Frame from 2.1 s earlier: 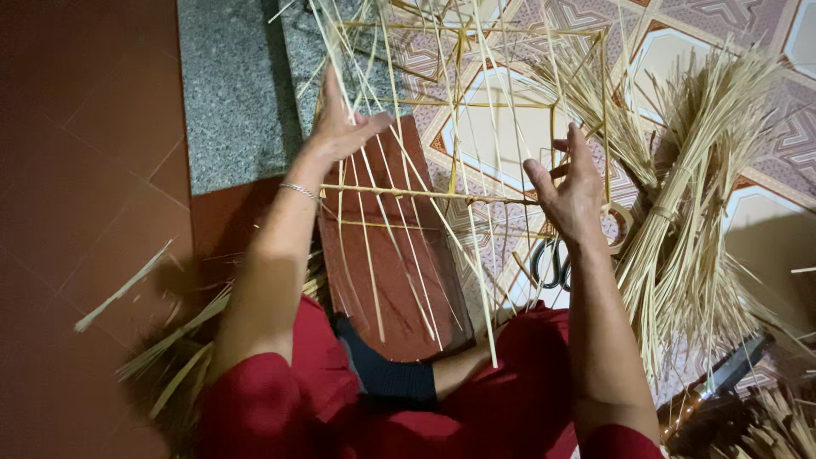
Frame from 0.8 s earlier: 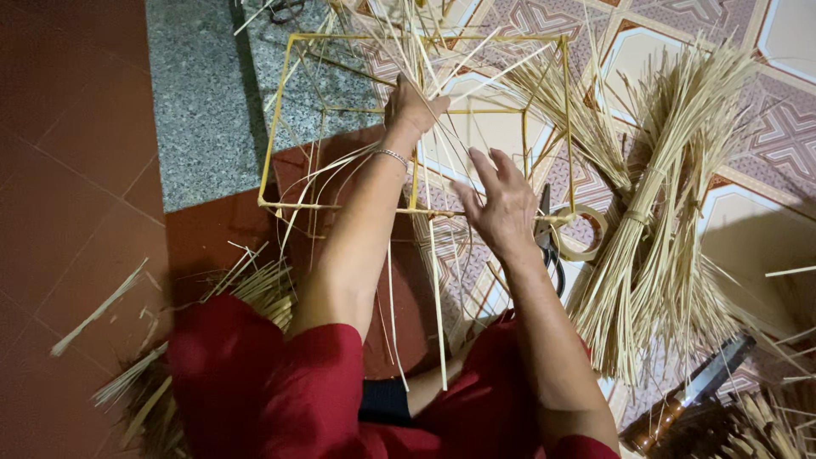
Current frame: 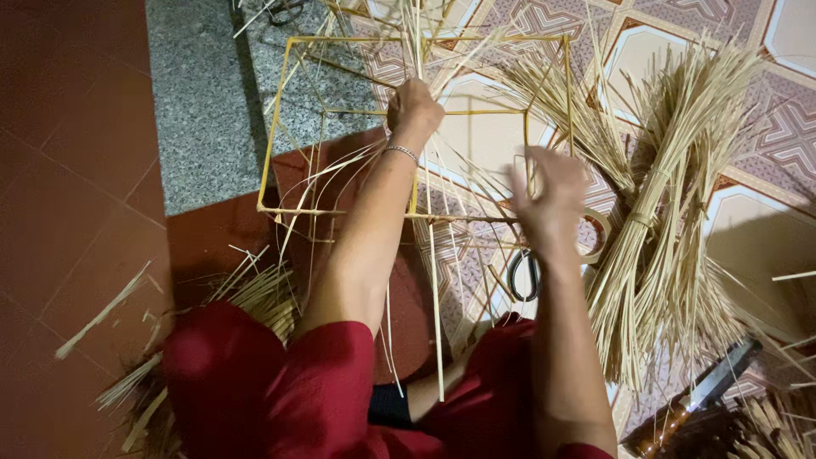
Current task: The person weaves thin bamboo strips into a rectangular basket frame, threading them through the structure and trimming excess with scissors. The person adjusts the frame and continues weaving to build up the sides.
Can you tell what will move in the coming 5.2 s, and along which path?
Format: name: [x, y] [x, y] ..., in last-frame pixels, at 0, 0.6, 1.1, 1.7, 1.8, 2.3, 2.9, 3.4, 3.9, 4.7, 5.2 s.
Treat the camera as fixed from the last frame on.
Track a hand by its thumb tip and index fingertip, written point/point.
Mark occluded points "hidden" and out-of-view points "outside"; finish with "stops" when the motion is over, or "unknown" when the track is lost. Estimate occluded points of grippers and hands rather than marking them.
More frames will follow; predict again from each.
yellow rectangular basket frame: [418, 128] [441, 134] [435, 162] [424, 167] [425, 172] [417, 169] [415, 188] [397, 200] [388, 216] [390, 217] [397, 224]
fanned bunch of thin bamboo strips: [416, 115] [417, 110] [424, 142] [425, 159] [433, 167] [437, 172] [437, 178] [419, 193] [413, 225] [414, 237] [418, 237]
left hand: [436, 94]/[412, 85] [431, 99]/[425, 97] [440, 140]/[460, 138] [435, 159]/[450, 159] [443, 165]/[448, 164] [451, 161]/[455, 158] [380, 248]/[376, 227] [281, 294]/[281, 294] [323, 250]/[321, 232] [362, 240]/[359, 238] [390, 248]/[400, 236]
right hand: [507, 176]/[523, 157] [504, 278]/[505, 258] [400, 391]/[402, 384] [478, 220]/[496, 181] [460, 197]/[479, 151] [449, 196]/[461, 149] [457, 179]/[451, 174] [442, 203]/[441, 192] [431, 236]/[433, 229] [439, 254]/[435, 225] [445, 248]/[440, 234]

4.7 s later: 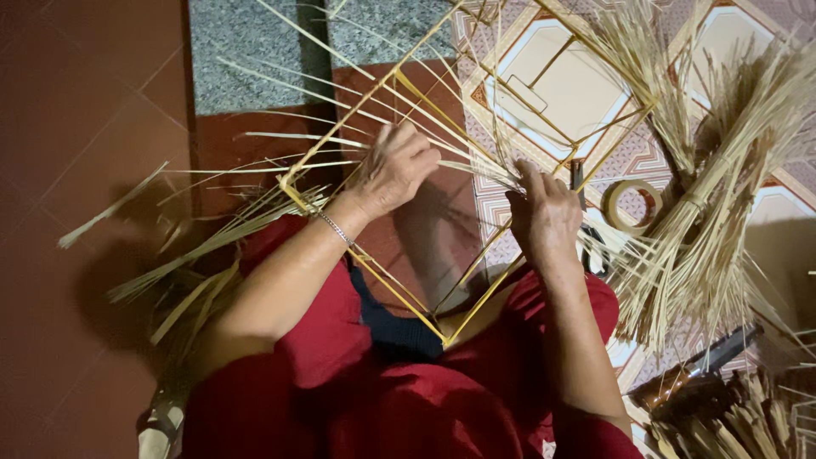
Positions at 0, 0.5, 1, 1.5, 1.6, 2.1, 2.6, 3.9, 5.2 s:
yellow rectangular basket frame: [469, 147] [475, 155] [474, 151] [483, 158] [480, 153] [457, 142] [428, 166] [446, 149] [454, 121]
fanned bunch of thin bamboo strips: [491, 172] [495, 174] [497, 170] [501, 154] [496, 155] [486, 146] [482, 155] [467, 148] [500, 151]
left hand: [433, 167]/[432, 165] [463, 181]/[475, 170] [504, 180]/[524, 162] [488, 169]/[500, 163] [483, 168]/[492, 164] [487, 165]/[509, 128] [493, 158]/[511, 143] [502, 156]/[509, 159] [460, 247]/[472, 235]
right hand: [512, 195]/[519, 162] [520, 189]/[520, 173] [511, 199]/[514, 184] [521, 189]/[534, 175] [518, 189]/[532, 173] [522, 171]/[519, 153] [518, 166]/[515, 149] [580, 226]/[583, 222] [516, 162]/[508, 159]

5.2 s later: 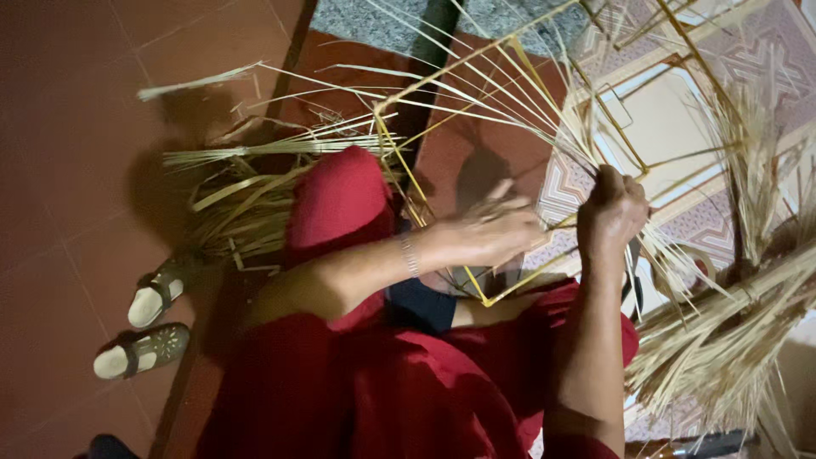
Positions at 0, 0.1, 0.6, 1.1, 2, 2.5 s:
yellow rectangular basket frame: [561, 121] [554, 122] [563, 128] [556, 141] [590, 159] [598, 161]
fanned bunch of thin bamboo strips: [593, 166] [585, 153] [584, 157] [592, 169] [641, 169] [641, 170]
left hand: [518, 239]/[534, 233] [501, 251]/[501, 239] [480, 243]/[476, 243] [505, 286]/[501, 279] [293, 210]/[293, 198] [338, 167]/[336, 152]
right hand: [603, 181]/[597, 176] [602, 174]/[596, 170] [598, 173]/[592, 168] [613, 194]/[609, 182] [661, 204]/[660, 178] [660, 197]/[662, 176]

